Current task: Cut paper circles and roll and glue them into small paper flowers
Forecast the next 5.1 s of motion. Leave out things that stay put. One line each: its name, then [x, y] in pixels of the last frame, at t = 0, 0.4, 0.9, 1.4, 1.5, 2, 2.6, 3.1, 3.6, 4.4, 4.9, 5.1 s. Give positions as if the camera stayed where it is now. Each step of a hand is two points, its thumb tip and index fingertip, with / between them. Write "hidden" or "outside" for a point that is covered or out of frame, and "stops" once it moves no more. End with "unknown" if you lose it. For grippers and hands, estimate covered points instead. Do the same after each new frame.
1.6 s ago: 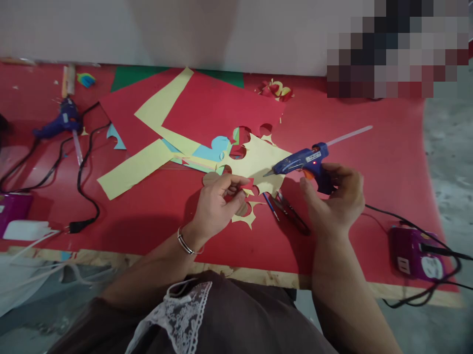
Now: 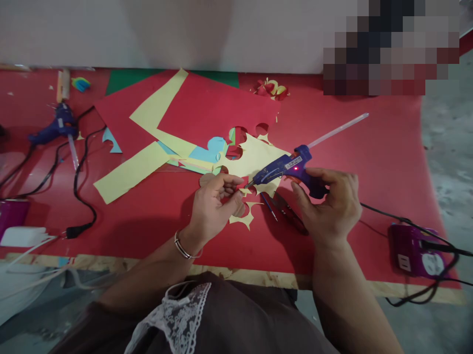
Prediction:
blue hot glue gun: [293, 165] [293, 165] [294, 164] [296, 159] [303, 157] [325, 161] stops
small red and yellow paper flower piece: [242, 183] [242, 181] [241, 180] [239, 177] [240, 185] [244, 193] [251, 199] [251, 199] [255, 197] [253, 195] stops
left hand: [239, 193]/[241, 185] [240, 192]/[239, 183] [237, 191]/[236, 180] [242, 185]/[235, 175] [245, 187]/[236, 183] [248, 194]/[238, 190] [253, 199]/[245, 197] [251, 197]/[250, 196] [256, 194]/[248, 193] [254, 197]/[252, 189] stops
right hand: [293, 183]/[306, 176] [292, 182]/[307, 175] [292, 182]/[307, 175] [295, 179]/[309, 170] [301, 174]/[316, 168] [316, 172]/[338, 167] [257, 206]/[254, 195] [260, 203]/[257, 202] [259, 203]/[253, 202] [257, 203]/[253, 199] [251, 205]/[252, 200] [251, 207]/[252, 201]

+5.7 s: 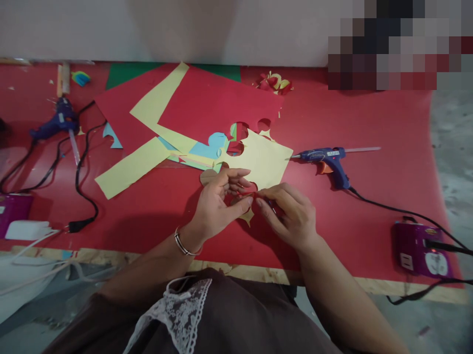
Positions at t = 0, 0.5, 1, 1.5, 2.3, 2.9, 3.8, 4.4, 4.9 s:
blue hot glue gun: [329, 157] [329, 157] [329, 157] [329, 157] [326, 160] [288, 167] [283, 170] stops
left hand: [251, 199]/[249, 174] [255, 198]/[252, 179] [252, 202]/[253, 183] [249, 198]/[248, 185] [245, 193]/[243, 182] [241, 194]/[244, 184] stops
right hand: [259, 200]/[256, 199] [260, 199]/[257, 201] [258, 200]/[256, 201] [256, 200]/[256, 202] [318, 172]/[339, 163] [288, 184]/[302, 173] [285, 186]/[296, 175] stops

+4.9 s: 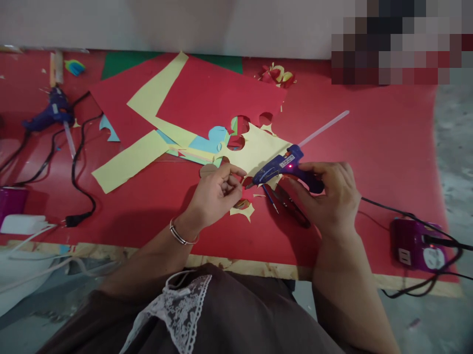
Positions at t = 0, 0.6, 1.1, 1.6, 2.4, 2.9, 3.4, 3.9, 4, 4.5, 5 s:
blue hot glue gun: [286, 163] [287, 163] [315, 149] [325, 151] [341, 154] stops
small red and yellow paper flower piece: [248, 191] [249, 191] [250, 188] [249, 185] [256, 187] [257, 187] [256, 184] stops
left hand: [240, 189]/[244, 178] [241, 189]/[247, 178] [241, 183]/[244, 174] [243, 183]/[242, 178] [253, 189]/[251, 185] [258, 192]/[254, 190] [259, 187]/[250, 186] [260, 188]/[248, 184] [259, 187]/[247, 183] [258, 188]/[247, 182] [256, 184]/[248, 181]
right hand: [289, 180]/[298, 170] [290, 179]/[299, 169] [310, 167]/[328, 159] unknown

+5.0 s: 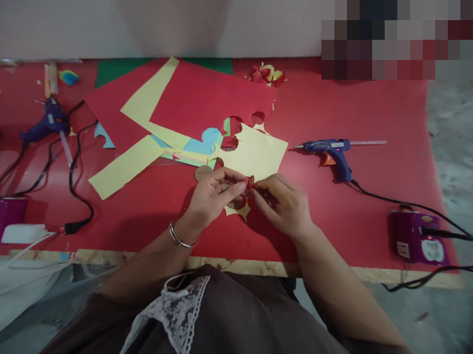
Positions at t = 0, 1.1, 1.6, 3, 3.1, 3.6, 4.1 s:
small red and yellow paper flower piece: [249, 183] [246, 195] [250, 195] [239, 185] [226, 178] [217, 183] hidden
left hand: [248, 184]/[242, 181] [244, 197]/[249, 181] [247, 194]/[246, 181] [237, 184]/[241, 183] [224, 176]/[226, 174] [212, 174]/[214, 176] [238, 199]/[241, 199]
right hand: [254, 190]/[253, 194] [251, 201]/[247, 203] [258, 205]/[259, 212] [323, 211]/[322, 215] [332, 206]/[331, 213] [317, 194]/[318, 198] [278, 191]/[278, 193]

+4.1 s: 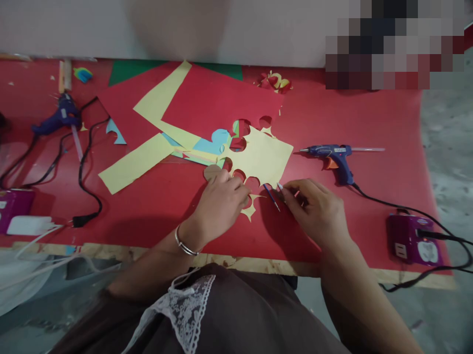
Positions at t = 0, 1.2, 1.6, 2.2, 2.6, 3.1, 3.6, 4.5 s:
black thread snips: [292, 201] [295, 199] [299, 199] [295, 196] [277, 187] [271, 185] [273, 189] [273, 190]
wide yellow paper strip: [136, 164] hidden hidden [211, 196] [230, 205] stops
right hand: [284, 190]/[284, 193] [288, 198]/[291, 197] [301, 199]/[301, 202] [297, 181]/[292, 192] [279, 178]/[264, 186] [269, 186]/[262, 187] [268, 188]/[263, 192] [268, 189]/[264, 194]

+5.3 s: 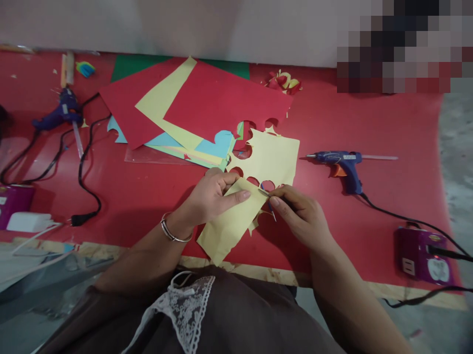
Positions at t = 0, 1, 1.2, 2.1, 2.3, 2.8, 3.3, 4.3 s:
wide yellow paper strip: [231, 219] [231, 225] [231, 225] [232, 227] [232, 227] [232, 228] stops
left hand: [253, 193]/[232, 199] [256, 192]/[229, 199] [256, 193]/[235, 201] [260, 196]/[251, 200] [260, 196]/[254, 198] [261, 197]/[257, 199] [263, 197]/[258, 199] [264, 199]/[257, 202]

